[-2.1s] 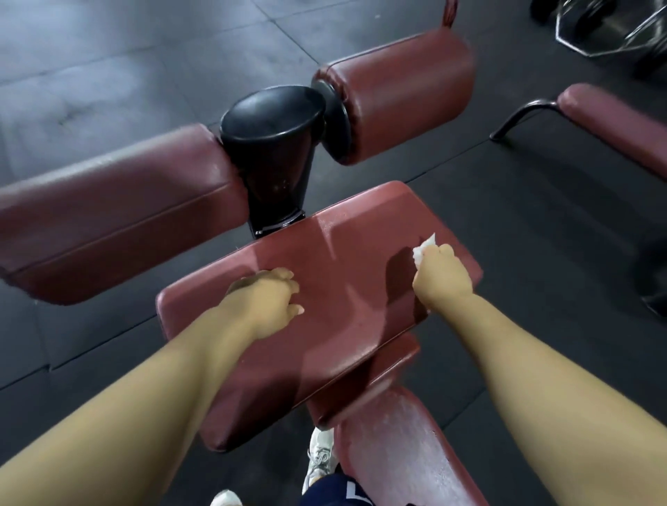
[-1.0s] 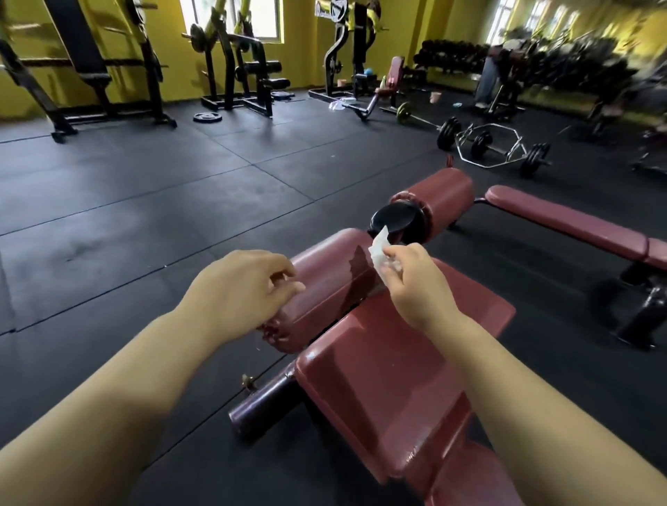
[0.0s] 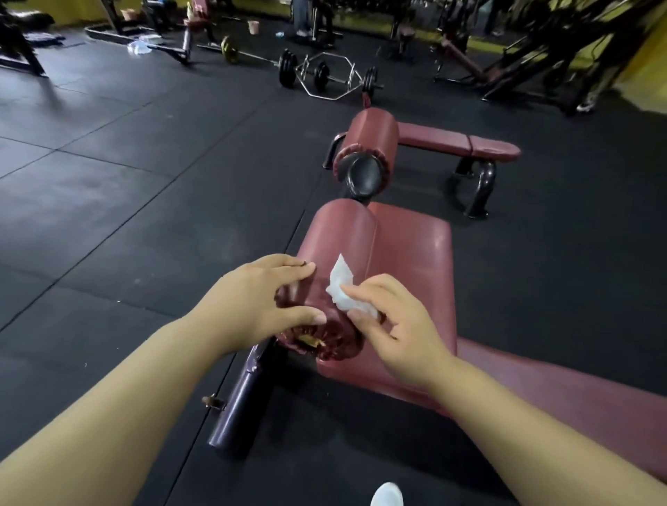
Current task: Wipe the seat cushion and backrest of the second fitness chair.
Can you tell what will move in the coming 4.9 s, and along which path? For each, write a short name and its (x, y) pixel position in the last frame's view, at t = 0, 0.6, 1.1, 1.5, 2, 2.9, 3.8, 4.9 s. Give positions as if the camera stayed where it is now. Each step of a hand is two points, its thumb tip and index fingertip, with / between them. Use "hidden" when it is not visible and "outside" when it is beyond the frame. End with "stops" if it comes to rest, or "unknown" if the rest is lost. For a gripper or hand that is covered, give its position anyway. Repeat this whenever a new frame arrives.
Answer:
white wet wipe: (345, 288) (361, 259) (377, 209) (346, 279) (346, 304) (360, 251) (365, 228) (353, 287)
left hand: (333, 321)/(318, 262) (305, 307)/(303, 265) (341, 354)/(326, 263) (325, 335)/(310, 267) (308, 325)/(302, 264) (331, 328)/(314, 258) (302, 318)/(298, 262) (308, 307)/(305, 257)
right hand: (353, 303)/(342, 285) (361, 271)/(357, 258) (377, 221)/(376, 219) (360, 291)/(351, 278) (353, 322)/(344, 306) (368, 271)/(359, 267) (363, 237)/(359, 230) (348, 302)/(346, 298)

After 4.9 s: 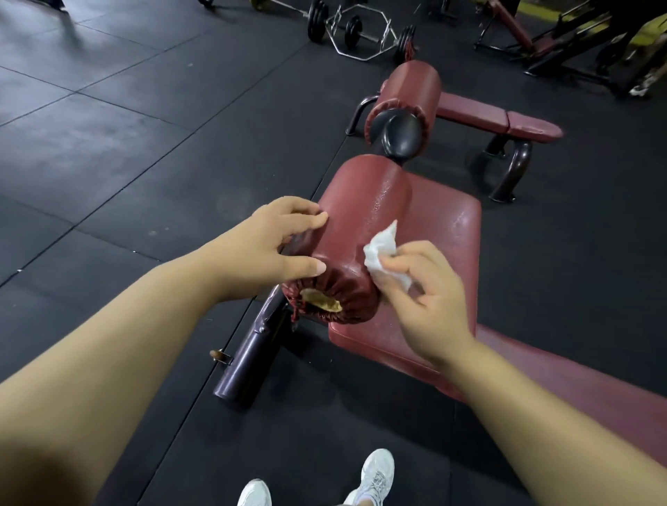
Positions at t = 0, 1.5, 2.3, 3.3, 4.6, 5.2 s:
white wet wipe: (384, 254) (418, 182) (369, 246) (412, 174) (238, 160) (155, 96)
maroon padded leg roller: (349, 236) (347, 235) (347, 233) (354, 240) (342, 251) (342, 251)
left hand: (334, 270)/(332, 217) (326, 263)/(321, 213) (333, 285)/(317, 218) (343, 277)/(332, 222) (100, 210)/(99, 185) (22, 116)/(41, 102)
right hand: (377, 269)/(375, 265) (405, 176)/(408, 202) (362, 261)/(365, 268) (401, 182)/(401, 186) (223, 157)/(234, 151) (157, 95)/(163, 100)

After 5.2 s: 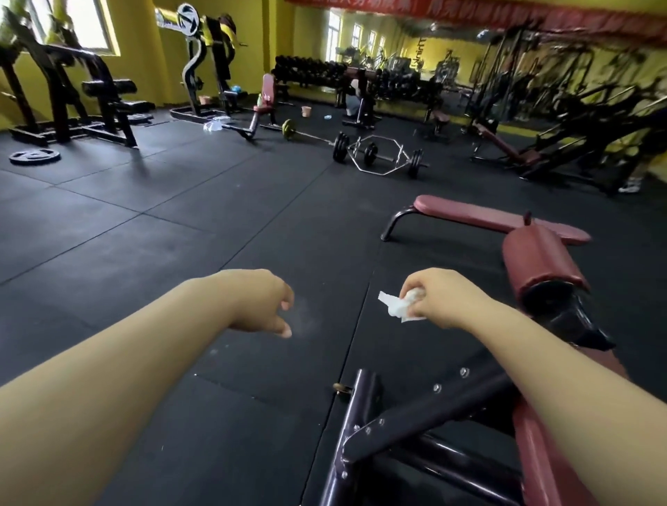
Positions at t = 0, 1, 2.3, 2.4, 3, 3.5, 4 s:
white wet wipe: (399, 305) (390, 202) (493, 223) (498, 226) (516, 230) (547, 240) (564, 252)
maroon padded leg roller: (542, 266) (542, 266) (542, 266) (542, 266) (540, 267) (529, 293) (534, 292)
left hand: (293, 334)/(289, 309) (329, 187)/(337, 185) (468, 206)/(481, 211) (478, 206)/(492, 213) (523, 209)/(540, 218) (523, 230)/(555, 239) (537, 227)/(565, 247)
right hand: (406, 306)/(403, 306) (391, 204)/(399, 195) (484, 227)/(498, 219) (488, 231)/(500, 222) (513, 227)/(519, 234) (554, 235)/(554, 245) (571, 247)/(580, 256)

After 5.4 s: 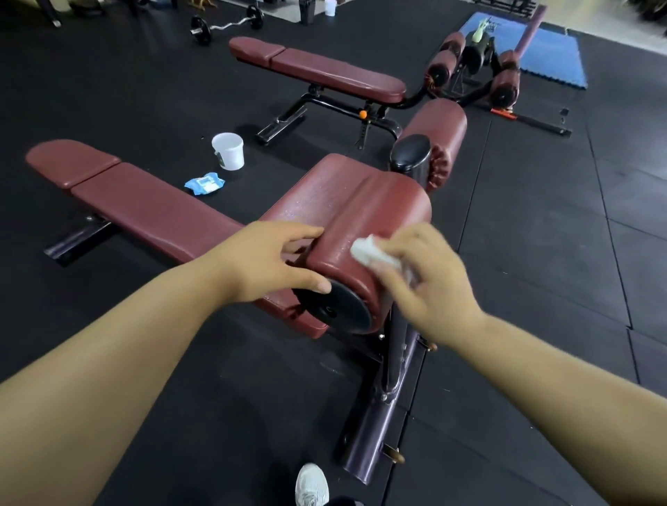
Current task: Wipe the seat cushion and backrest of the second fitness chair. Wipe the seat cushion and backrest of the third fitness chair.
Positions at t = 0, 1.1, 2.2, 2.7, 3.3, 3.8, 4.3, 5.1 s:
white wet wipe: (371, 252) (386, 237) (380, 221) (389, 177) (23, 271) outside outside hidden
left hand: (337, 299)/(333, 228) (349, 291)/(338, 231) (332, 286)/(333, 231) (306, 283)/(308, 256) outside unknown
right hand: (371, 255)/(370, 244) (387, 229)/(392, 234) (375, 221)/(380, 217) (387, 174)/(387, 170) outside outside outside unknown

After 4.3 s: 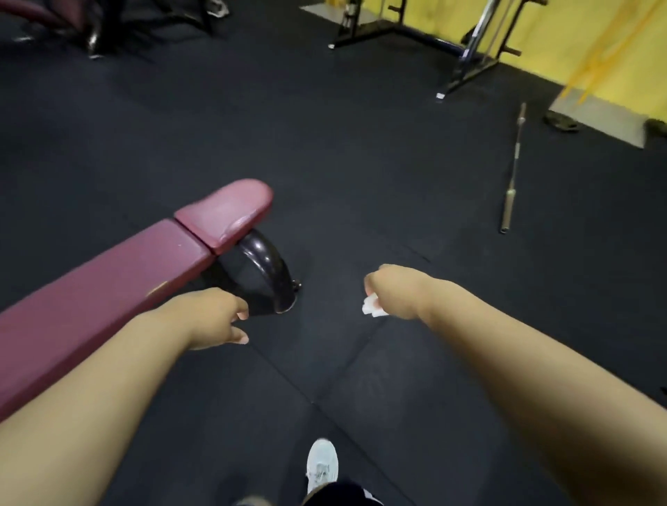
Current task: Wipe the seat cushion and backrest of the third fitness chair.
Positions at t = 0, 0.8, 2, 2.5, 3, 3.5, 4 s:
white wet wipe: (372, 306) (232, 205) (185, 200) (214, 191) (232, 181) (242, 180) (250, 184)
left hand: (248, 336)/(245, 316) (154, 238)/(153, 236) (169, 225)/(161, 218) (174, 216)/(166, 218) (196, 204)/(187, 204) (205, 219)/(198, 208) (215, 207)/(208, 196)
right hand: (369, 303)/(383, 302) (233, 200)/(237, 201) (184, 201)/(182, 199) (215, 189)/(217, 188) (233, 179)/(229, 176) (243, 181)/(240, 180) (255, 186)/(247, 183)

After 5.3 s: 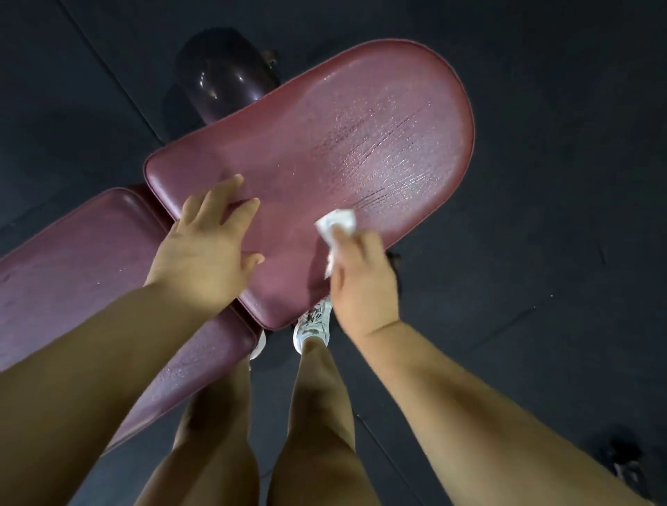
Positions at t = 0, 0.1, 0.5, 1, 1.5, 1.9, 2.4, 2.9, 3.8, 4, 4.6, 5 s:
white wet wipe: (336, 230) (278, 285) (297, 239) (318, 166) (283, 120) (228, 115) (150, 202) (30, 269) (44, 379) (163, 297) (226, 300) (111, 387)
left hand: (260, 257)/(252, 196) (248, 264)/(245, 204) (241, 261)/(248, 200) (181, 245)/(172, 168) (142, 260)/(100, 191) (141, 269)/(92, 198) (51, 319)/(14, 246) (18, 331)/outside (39, 377)/(2, 315) (52, 413)/(16, 346) (67, 411)/(30, 343) (30, 401)/(17, 349)
right hand: (350, 248)/(338, 222) (297, 303)/(282, 287) (301, 258)/(293, 241) (326, 187)/(318, 159) (289, 148)/(281, 119) (237, 128)/(227, 122) (169, 214)/(143, 185) (50, 287)/(41, 278) (42, 406)/(59, 370) (152, 323)/(161, 317) (244, 324)/(227, 295) (129, 406)/(116, 383)

